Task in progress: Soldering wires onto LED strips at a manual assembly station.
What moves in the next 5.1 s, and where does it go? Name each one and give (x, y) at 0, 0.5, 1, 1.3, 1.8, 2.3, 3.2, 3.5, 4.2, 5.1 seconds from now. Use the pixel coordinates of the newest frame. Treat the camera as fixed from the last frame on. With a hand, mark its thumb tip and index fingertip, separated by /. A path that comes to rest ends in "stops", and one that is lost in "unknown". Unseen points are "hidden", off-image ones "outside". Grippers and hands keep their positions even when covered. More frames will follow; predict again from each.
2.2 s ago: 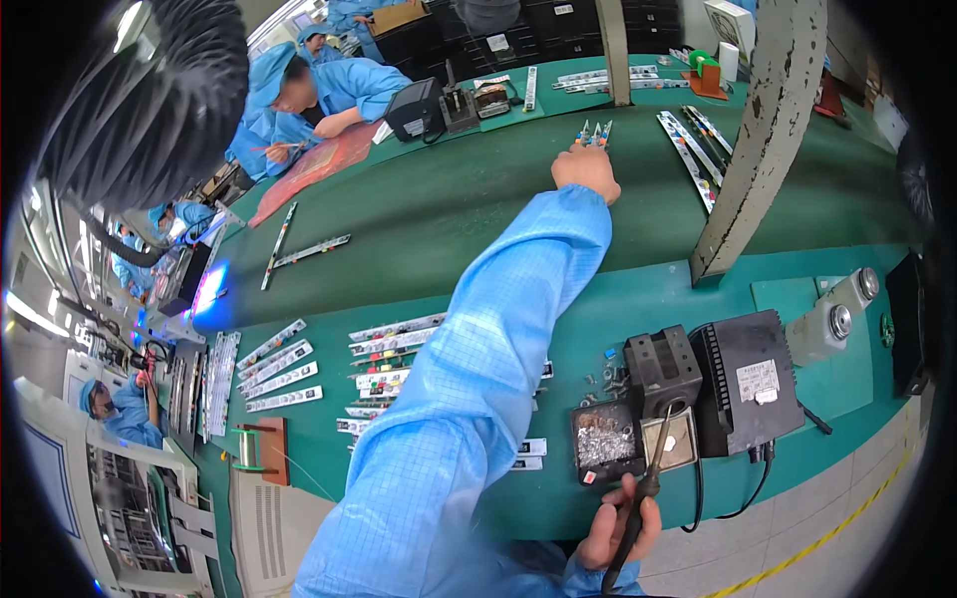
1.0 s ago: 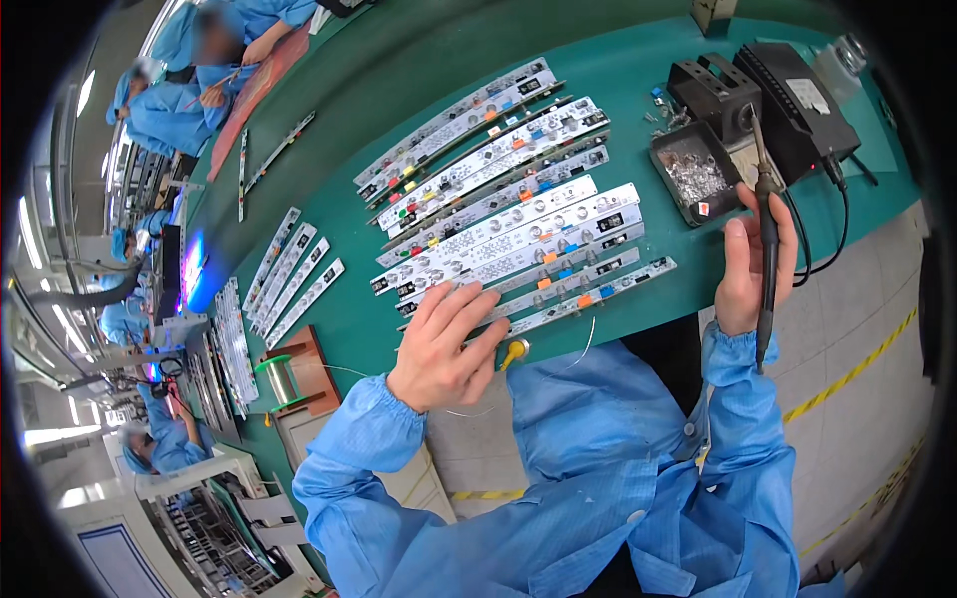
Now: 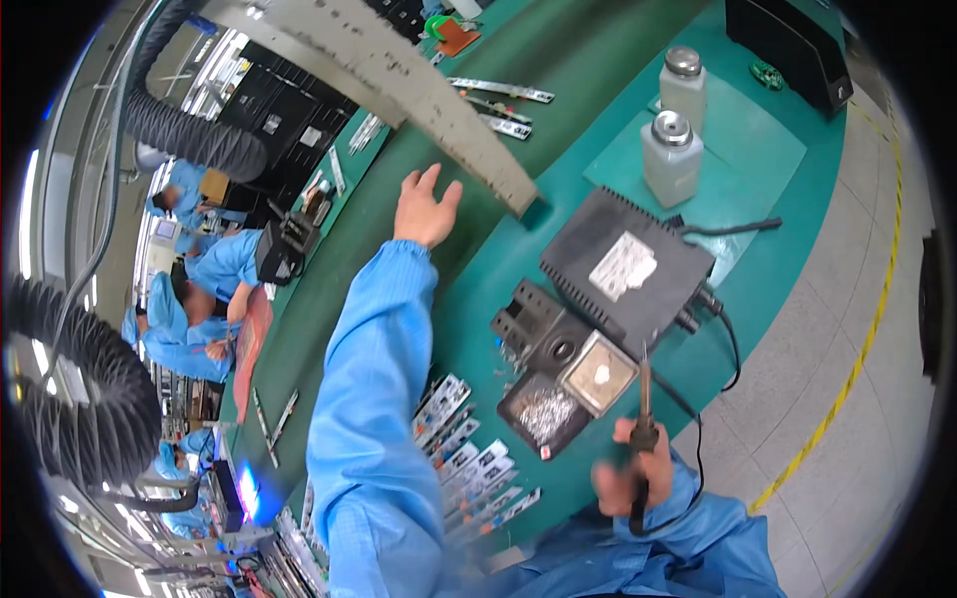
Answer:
soldering iron: (643, 441) (671, 445) (663, 436) (667, 424) (658, 432) (675, 409) (656, 415) (664, 412) (665, 417) (612, 471)
bunch of white LED strips: (498, 108) (534, 100) (478, 127) (445, 146) (422, 182) (258, 430) (353, 504) stops
white LED strip with colored tabs: hidden hidden hidden hidden hidden hidden (316, 557) (316, 557) (337, 536) (480, 550)
left hand: (455, 187)/(431, 171) (538, 101)/(500, 88) (468, 131)/(473, 117) (454, 188)/(419, 156) (410, 232)/(399, 223) (286, 456)/(281, 452) (550, 588)/(541, 595) (380, 518)/(382, 534) (371, 577)/(382, 575) (421, 577)/(439, 561)
right hand: (597, 469)/(637, 455) (612, 487)/(655, 468) (613, 477)/(662, 455) (622, 464)/(671, 437) (627, 452)/(663, 427) (645, 413)/(680, 379) (618, 406)/(648, 367) (623, 403)/(652, 361) (628, 407)/(654, 364) (595, 481)/(607, 443)

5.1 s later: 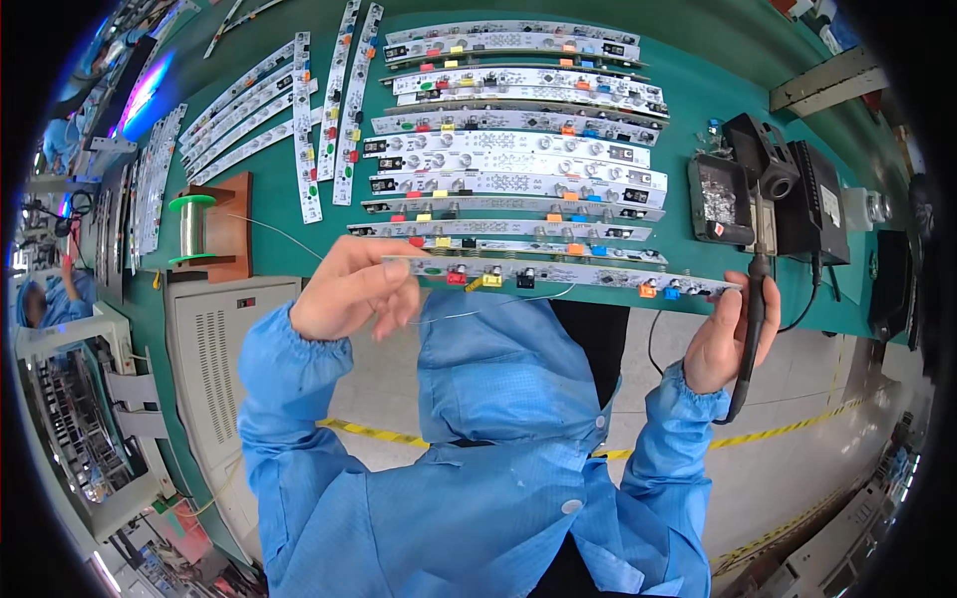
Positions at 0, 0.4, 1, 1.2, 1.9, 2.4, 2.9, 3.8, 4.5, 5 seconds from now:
soldering iron: (755, 299) (720, 299) (691, 288) (689, 292) (752, 285) (754, 280) (739, 271) (690, 274) (692, 272) (698, 297)
white LED strip with colored tabs: (561, 277) (537, 281) (525, 276) (522, 280) (529, 286) (529, 286) (529, 286) (510, 278) (514, 278) (520, 283)
left hand: (402, 267)/(437, 258) (398, 276)/(405, 264) (389, 264)/(383, 252) (405, 301)/(396, 293) (570, 343)/(595, 323) (693, 133)/(680, 125) (521, 232)/(529, 227) (379, 264)/(377, 265) (375, 265)/(372, 266) (386, 299)/(382, 298)
right hand: (732, 295)/(767, 274) (684, 294)/(728, 269) (662, 285)/(694, 253) (664, 284)/(694, 254) (722, 275)/(762, 260) (724, 272)/(762, 259) (695, 274)/(747, 246) (654, 262)/(691, 228) (657, 261)/(696, 228) (658, 289)/(698, 265)

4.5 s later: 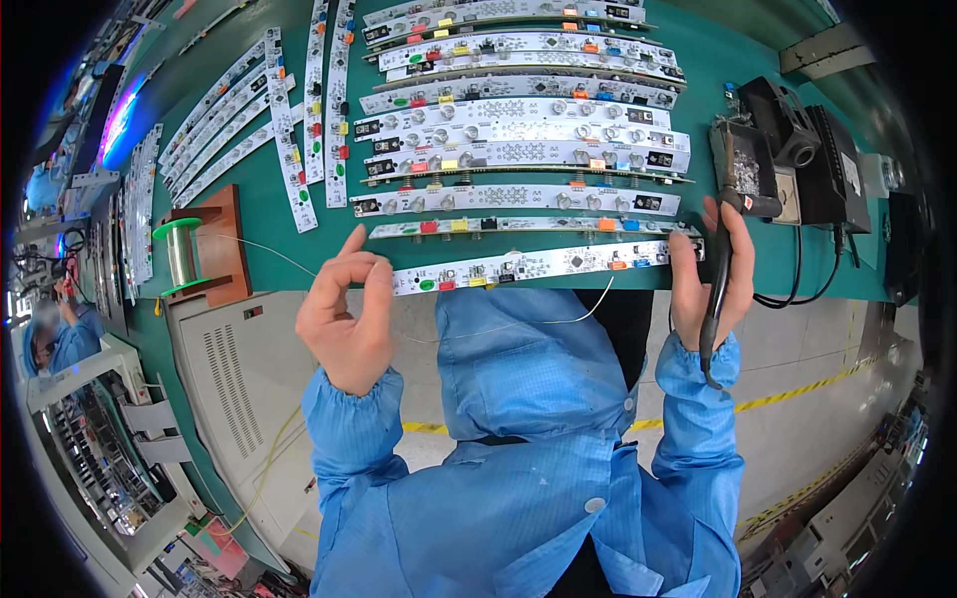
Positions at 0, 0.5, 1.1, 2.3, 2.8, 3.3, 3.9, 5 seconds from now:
soldering iron: (722, 251) (728, 276) (718, 279) (709, 283) (708, 281) (706, 281) (706, 279) (745, 264)
white LED strip with colored tabs: (531, 265) (538, 269) (557, 280) (565, 284) (569, 282) (570, 283) (578, 283) (550, 256)
left hand: (380, 270)/(377, 272) (398, 305)/(393, 306) (417, 316)/(434, 300) (567, 266)/(601, 267) (568, 274)/(602, 278) (568, 273)/(603, 273) (581, 281)/(607, 274) (614, 267)/(609, 243)
right hand: (684, 239)/(724, 203) (686, 268)/(727, 243) (689, 282)/(714, 273) (685, 287)/(713, 283) (686, 287)/(711, 283) (684, 287)/(711, 285) (685, 287)/(711, 282) (715, 253)/(749, 224)

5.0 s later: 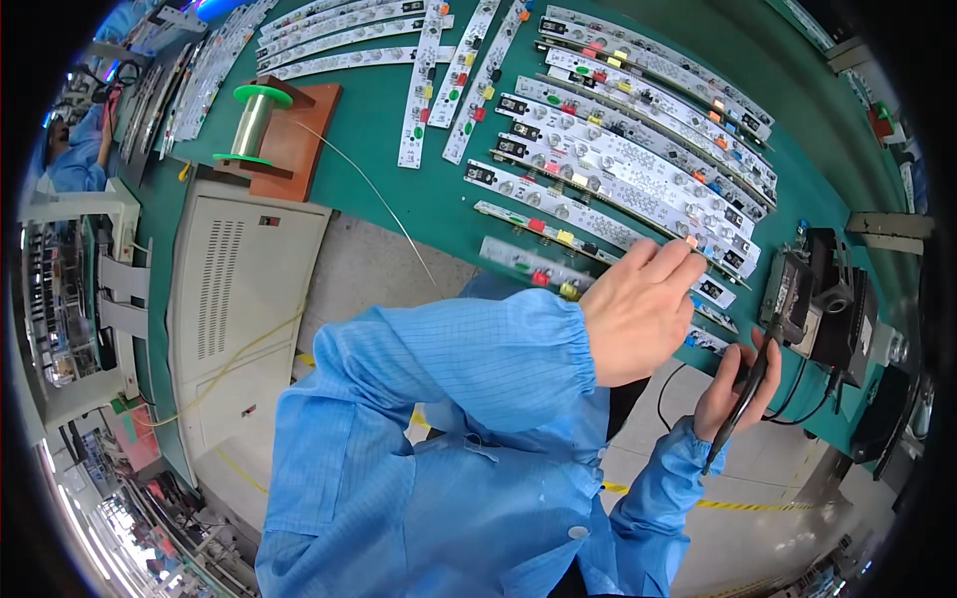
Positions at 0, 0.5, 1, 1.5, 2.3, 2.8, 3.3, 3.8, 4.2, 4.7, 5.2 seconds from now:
soldering iron: (757, 371) (740, 360) (737, 355) (740, 354) (755, 372) (753, 388) (668, 396) (730, 403) (757, 412) (680, 414) (685, 408)
thin solder wire: (419, 262) (419, 262) (419, 262) (419, 262) (468, 308) (419, 330) (459, 360) (505, 336) (487, 308) stops
left hand: (664, 328)/(669, 307) (649, 308)/(660, 299) (558, 298)/(592, 297) (553, 284)/(588, 277) (557, 366)/(581, 344) (521, 362)/(521, 350) (573, 426)/(580, 420) (623, 413)/(630, 409) (624, 334)/(622, 335) stops
right hand: (737, 352)/(773, 340) (726, 338)/(761, 321) (719, 338)/(753, 321) (720, 337)/(754, 322) (737, 348)/(774, 340) (725, 379)/(765, 376) (619, 442)/(673, 406) (671, 416)/(732, 418) (723, 465)/(770, 432) (672, 411)/(678, 408) (677, 402)/(682, 393)

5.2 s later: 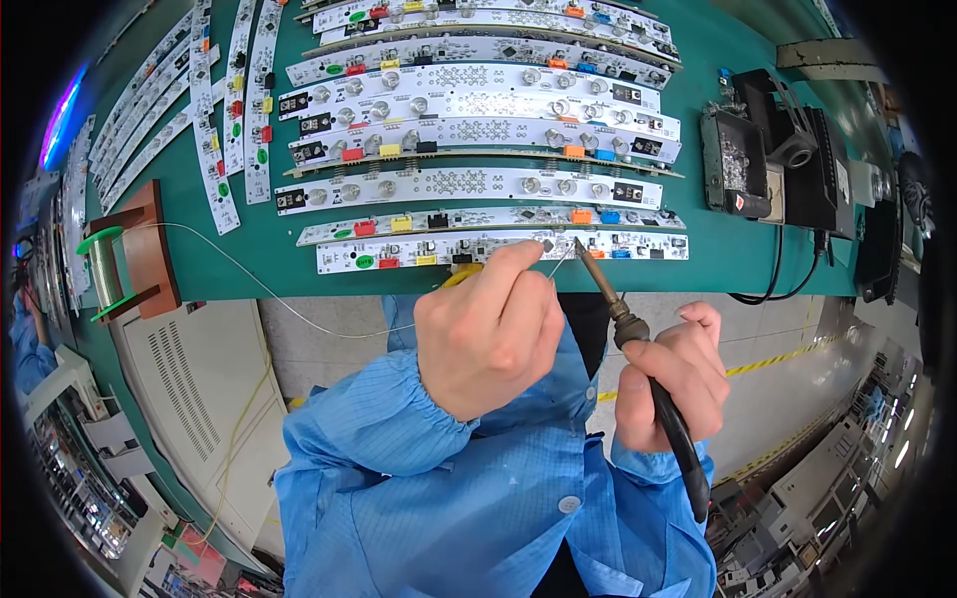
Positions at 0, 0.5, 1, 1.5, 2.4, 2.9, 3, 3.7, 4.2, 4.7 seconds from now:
soldering iron: (643, 362) (649, 357) (650, 356) (756, 331) (762, 303) (740, 276) (738, 273) (731, 258) stops
thin solder wire: (374, 333) (372, 333) (372, 331) (381, 334) (486, 315) (471, 308) (469, 307) (474, 293) stops
left hand: (538, 290)/(532, 297) (541, 288)/(536, 290) (542, 287)/(535, 287) (542, 287)/(537, 294) (615, 325)/(618, 329) (603, 294)/(606, 301) (605, 295)/(607, 301) (613, 284)/(613, 286) (610, 283)/(612, 288) (612, 294)/(614, 297)
right hand: (631, 355)/(632, 347) (633, 368)/(644, 346) (634, 364)/(644, 346) (735, 346)/(753, 312) (783, 335)/(768, 304) (747, 283)/(736, 266) (744, 276)/(735, 261) (748, 260)/(730, 241) stops

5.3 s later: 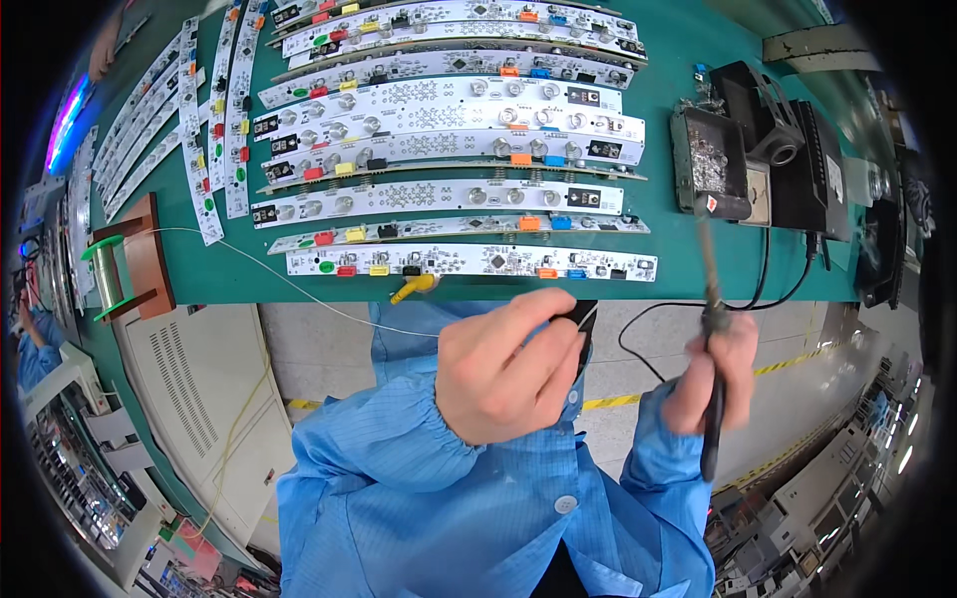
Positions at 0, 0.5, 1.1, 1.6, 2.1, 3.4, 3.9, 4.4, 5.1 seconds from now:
soldering iron: (715, 336) (617, 390) (619, 396) (717, 283) (703, 289) (717, 318) (716, 326) (715, 329) (720, 309)
white LED strip with colored tabs: (473, 260) (473, 260) (473, 260) (473, 260) (473, 260) (472, 284) (485, 288) (472, 297) (495, 287)
thin solder wire: (396, 330) (394, 320) (394, 319) (392, 336) (367, 325) (387, 376) stops
left hand: (568, 335)/(570, 335) (559, 309)/(559, 306) (557, 311)/(557, 309) (541, 358)/(541, 355) (552, 390)/(534, 375) (237, 293)/(248, 261) (239, 300)/(247, 261) (229, 325)/(242, 285) (284, 339)/(280, 305)
right hand: (701, 351)/(703, 333) (612, 383)/(607, 369) (619, 394)/(609, 386) (695, 289)/(723, 253) (683, 297)/(713, 262) (662, 310)/(722, 319) (661, 317)/(723, 323) (655, 323)/(718, 327) (675, 303)/(729, 296)

